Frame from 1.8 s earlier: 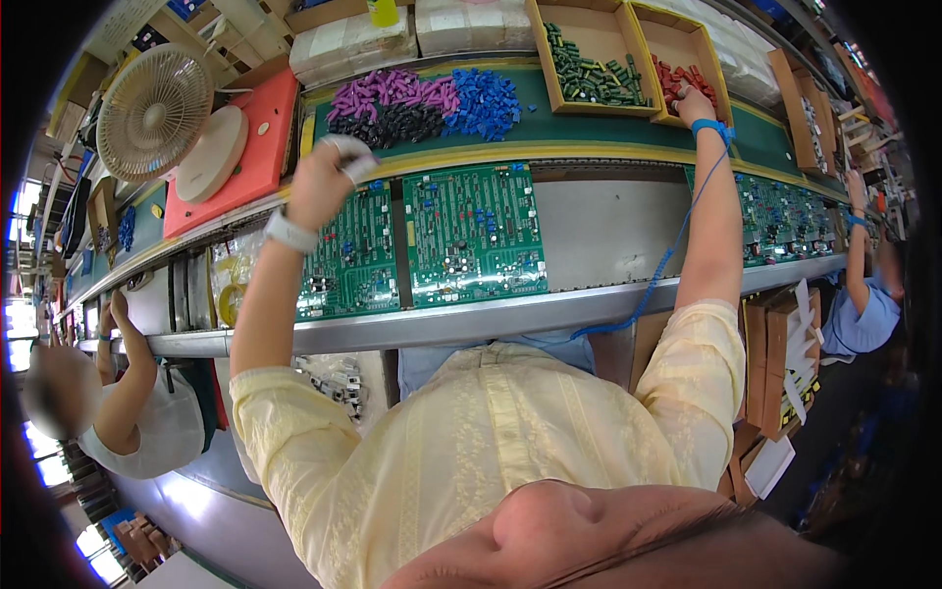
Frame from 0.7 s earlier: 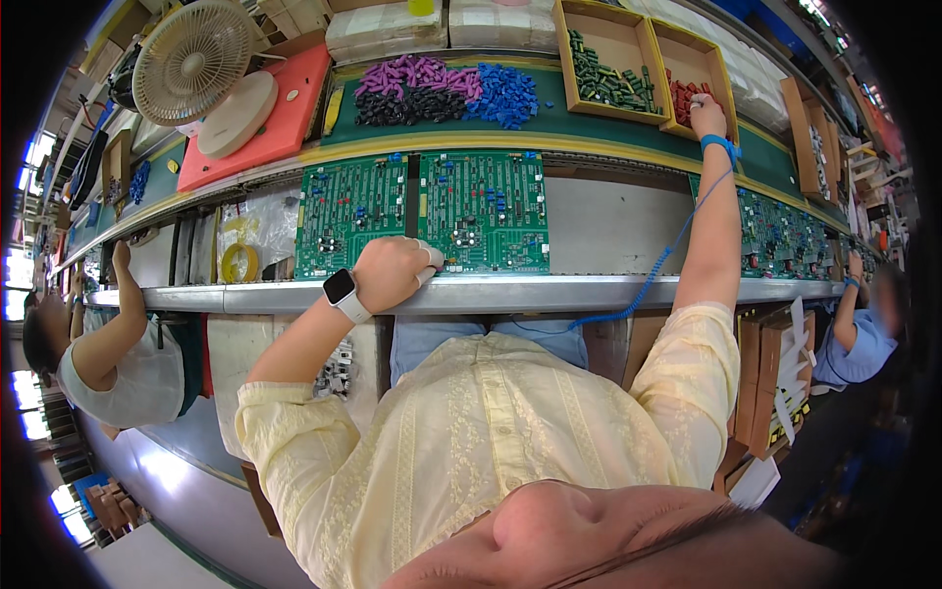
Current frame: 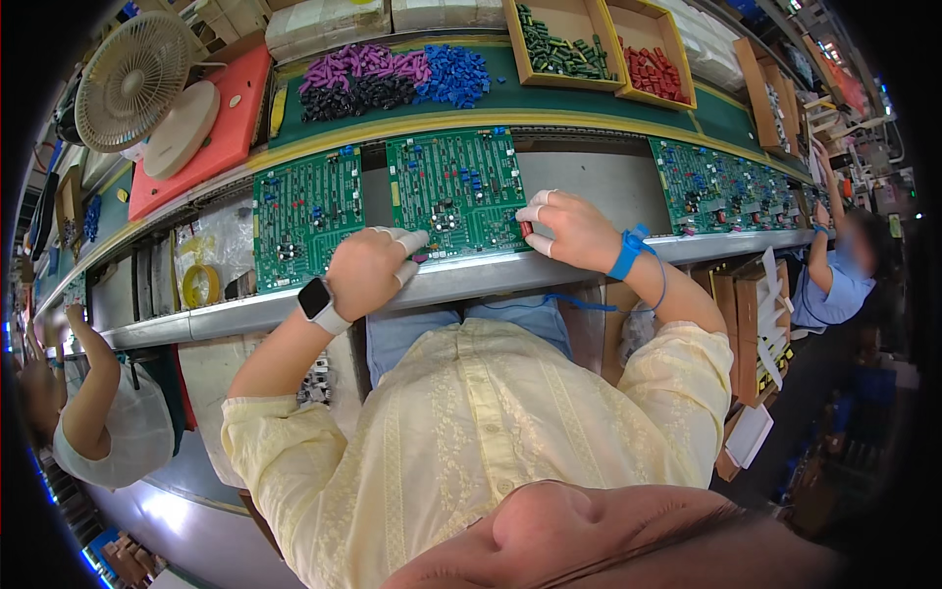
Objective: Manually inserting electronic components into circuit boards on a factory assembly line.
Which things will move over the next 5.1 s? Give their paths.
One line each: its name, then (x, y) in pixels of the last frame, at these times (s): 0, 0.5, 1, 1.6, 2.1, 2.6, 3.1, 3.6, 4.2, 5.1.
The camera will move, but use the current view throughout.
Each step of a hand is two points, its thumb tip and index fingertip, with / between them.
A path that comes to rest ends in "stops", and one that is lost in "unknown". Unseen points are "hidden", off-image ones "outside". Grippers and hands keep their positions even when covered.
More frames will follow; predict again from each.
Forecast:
green circuit board: (308, 216) (308, 217) (323, 214) (335, 203) (333, 210) stops
dark green capacitor: hidden hidden hidden (564, 57) (472, 158) (453, 172) (450, 194) (449, 196) hidden hidden
left hand: (406, 261)/(417, 243) (347, 256)/(347, 233) (362, 262)/(359, 237) (396, 214)/(394, 193) (465, 155)/(472, 157) (426, 198)/(430, 186) (429, 216)/(434, 205) (435, 222)/(447, 207) (241, 351)/(236, 347) (278, 353)/(275, 340)
right hand: (535, 234)/(525, 220) (532, 231)/(526, 219) (579, 76)/(580, 65) (563, 64)/(564, 55) (487, 163)/(483, 145) (467, 178)/(456, 171) (462, 200)/(456, 194) (460, 197)/(454, 194) (476, 200)/(473, 185) (657, 338)/(660, 335)

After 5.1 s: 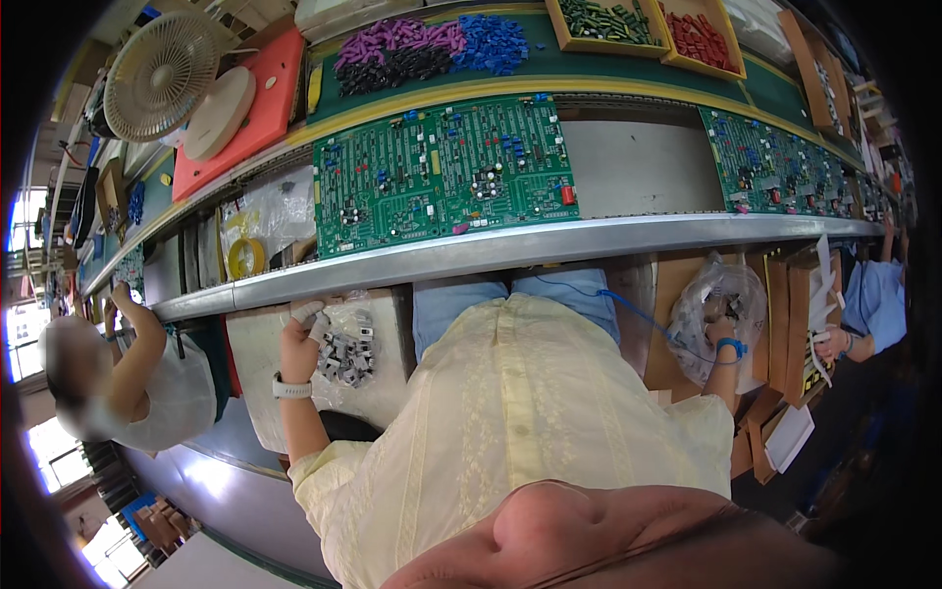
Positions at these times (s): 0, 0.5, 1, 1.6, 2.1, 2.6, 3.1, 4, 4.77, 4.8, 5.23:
green circuit board: (377, 184) (377, 184) (377, 184) (377, 184) (377, 184) (377, 184) (372, 183) (467, 170) stops
grey metal block component: hidden hidden hidden (733, 285) (544, 173) (539, 175) (539, 176) hidden hidden hidden hidden
small silver and black connector: (318, 327) (441, 210) (448, 217) (449, 216) (562, 202) stops
blue capacitor: hidden hidden hidden hidden hidden hidden hidden (501, 63) (610, 139) (610, 139) (618, 124)
black capacitor: hidden hidden hidden hidden hidden hidden hidden hidden (459, 81) (456, 82) (426, 130)
left hand: (321, 322)/(318, 310) (437, 217)/(442, 198) (443, 224)/(449, 209) (448, 219)/(454, 210) (392, 222)/(400, 186) (298, 224)/(289, 198) (315, 221)/(303, 194) (445, 118)/(448, 97) (465, 86)/(467, 73) (463, 87)/(463, 74) (431, 135)/(436, 123)
right hand: (707, 322)/(711, 318) (698, 313)/(701, 311) (699, 315)/(703, 310) (729, 283)/(725, 277) (550, 188)/(531, 161) (542, 189)/(525, 166) (542, 191)/(527, 170) (503, 79)/(507, 71) (618, 144)/(614, 134) (618, 143)/(614, 134) (622, 133)/(618, 118)

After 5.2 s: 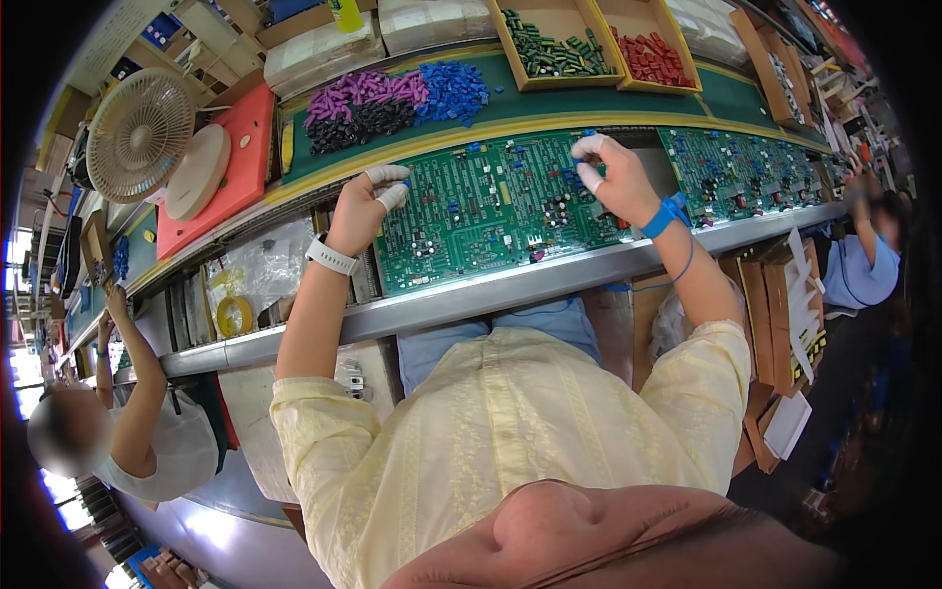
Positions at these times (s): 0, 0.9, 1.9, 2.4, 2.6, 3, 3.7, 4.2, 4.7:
blue capacitor: (580, 159) (443, 186) hidden hidden hidden hidden hidden hidden hidden
blue capacitor: hidden hidden hidden (465, 118) (452, 131) (449, 152) (436, 189) stops
black capacitor: (397, 183) (428, 192) (426, 198) (429, 199) (434, 202) hidden hidden hidden hidden
black capacitor: hidden hidden hidden hidden hidden hidden hidden (372, 125) (362, 201)
left hand: (402, 188)/(406, 175) (430, 197)/(429, 184) (432, 200)/(429, 196) (436, 201)/(433, 197) (439, 204)/(435, 200) (433, 191)/(432, 185) (377, 122)/(381, 115) (372, 130)/(371, 119) (371, 202)/(367, 194)
right hand: (585, 167)/(580, 153) (459, 191)/(451, 187) (465, 127)/(471, 120) (472, 124)/(471, 118) (460, 136)/(457, 132) (457, 162)/(447, 156) (448, 188)/(437, 188) stops

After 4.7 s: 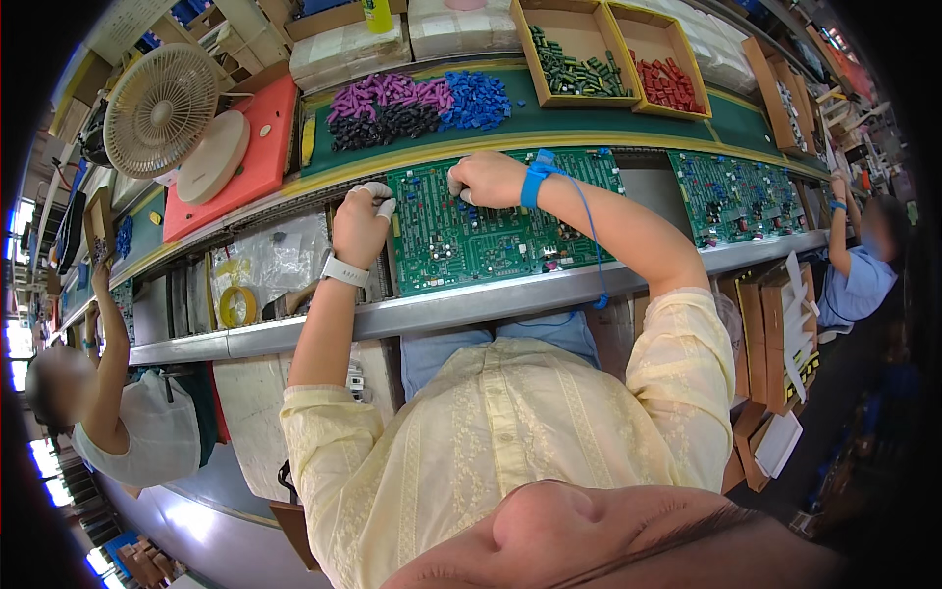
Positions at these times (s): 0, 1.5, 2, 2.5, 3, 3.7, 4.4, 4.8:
red capacitor: hidden hidden hidden hidden (622, 97) (614, 139) (598, 148) (549, 217)
black capacitor: (381, 200) (436, 227) (437, 232) (440, 234) (442, 231) (443, 230) (445, 231) hidden
left hand: (390, 202)/(386, 194) (434, 231)/(441, 224) (433, 236)/(442, 229) (435, 237)/(446, 230) (435, 235)/(447, 229) (434, 233)/(447, 231) (433, 234)/(449, 229) (347, 105)/(347, 97)
right hand: (467, 195)/(461, 193) (643, 94)/(649, 85) (649, 85)/(652, 75) (652, 82)/(655, 73) (621, 103)/(618, 88) (612, 146)/(607, 129) (598, 157)/(593, 139) (557, 228)/(547, 208)

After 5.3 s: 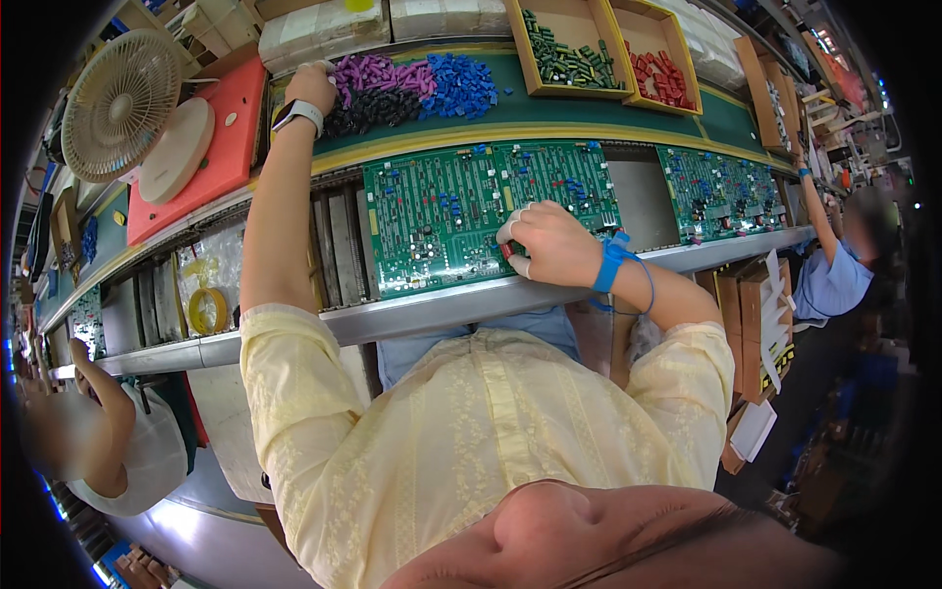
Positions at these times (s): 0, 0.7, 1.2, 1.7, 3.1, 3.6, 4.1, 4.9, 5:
purple capacitor: hidden (396, 270) (399, 284) hidden (414, 285) stops
dark green capacitor: hidden hidden hidden (571, 58) (458, 197) (450, 210) (446, 212) hidden hidden
left hand: (329, 77)/(329, 69) (389, 272)/(391, 260) (391, 285)/(395, 276) (392, 289)/(400, 281) (418, 229)/(418, 214) (429, 236)/(430, 223) (429, 239)/(438, 228) (252, 390)/(244, 380) (273, 390)/(266, 380)
right hand: (519, 256)/(511, 248) (514, 255)/(506, 240) (581, 68)/(588, 53) (573, 62)/(576, 47) (456, 210)/(451, 200) (457, 216)/(447, 208) (453, 217)/(451, 213) (459, 219)/(462, 209) (458, 221)/(460, 210)

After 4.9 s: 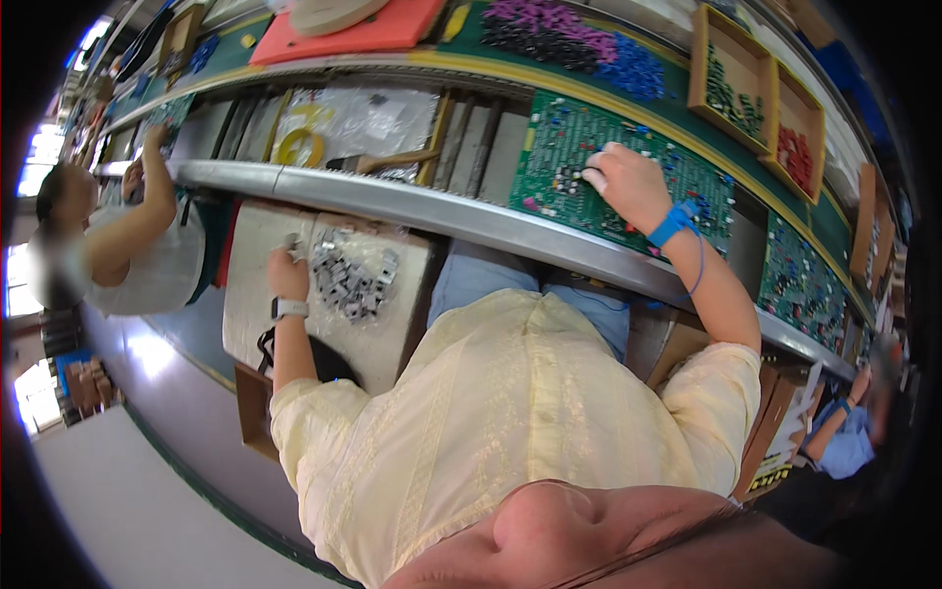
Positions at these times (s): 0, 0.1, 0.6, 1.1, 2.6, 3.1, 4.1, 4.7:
grey metal block component: hidden hidden hidden hidden hidden hidden (666, 213) (624, 190)
left hand: (300, 249)/(297, 236) (319, 260)/(317, 249) (387, 278)/(374, 269) (350, 262)/(340, 251) (510, 197)/(520, 181) stops
right hand: (589, 176)/(594, 169) (587, 177)/(592, 169) (711, 290)/(709, 275) (691, 391)/(696, 394) (690, 400)/(690, 398) (691, 397)/(696, 392) (667, 234)/(662, 197) (626, 207)/(615, 171)

